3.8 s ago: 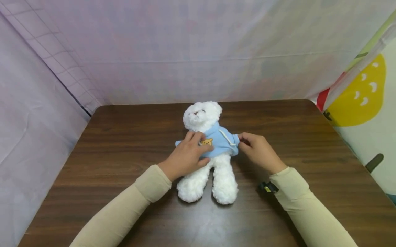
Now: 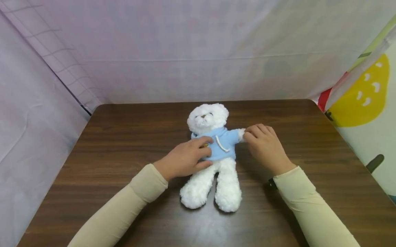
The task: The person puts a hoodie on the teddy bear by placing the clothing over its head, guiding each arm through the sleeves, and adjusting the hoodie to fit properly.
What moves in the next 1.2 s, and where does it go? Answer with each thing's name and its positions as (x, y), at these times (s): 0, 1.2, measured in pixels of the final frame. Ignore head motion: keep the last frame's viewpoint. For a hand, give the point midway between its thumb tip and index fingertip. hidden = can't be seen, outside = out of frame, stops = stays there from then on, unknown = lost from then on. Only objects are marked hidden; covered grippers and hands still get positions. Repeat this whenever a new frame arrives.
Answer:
left hand: (215, 160) (203, 134)
right hand: (251, 139) (227, 145)

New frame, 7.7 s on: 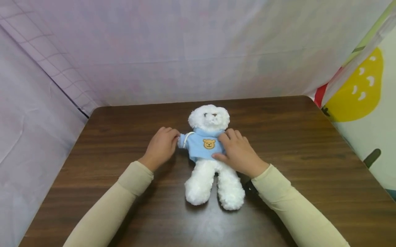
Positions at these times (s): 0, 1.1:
right hand: (222, 149) (242, 140)

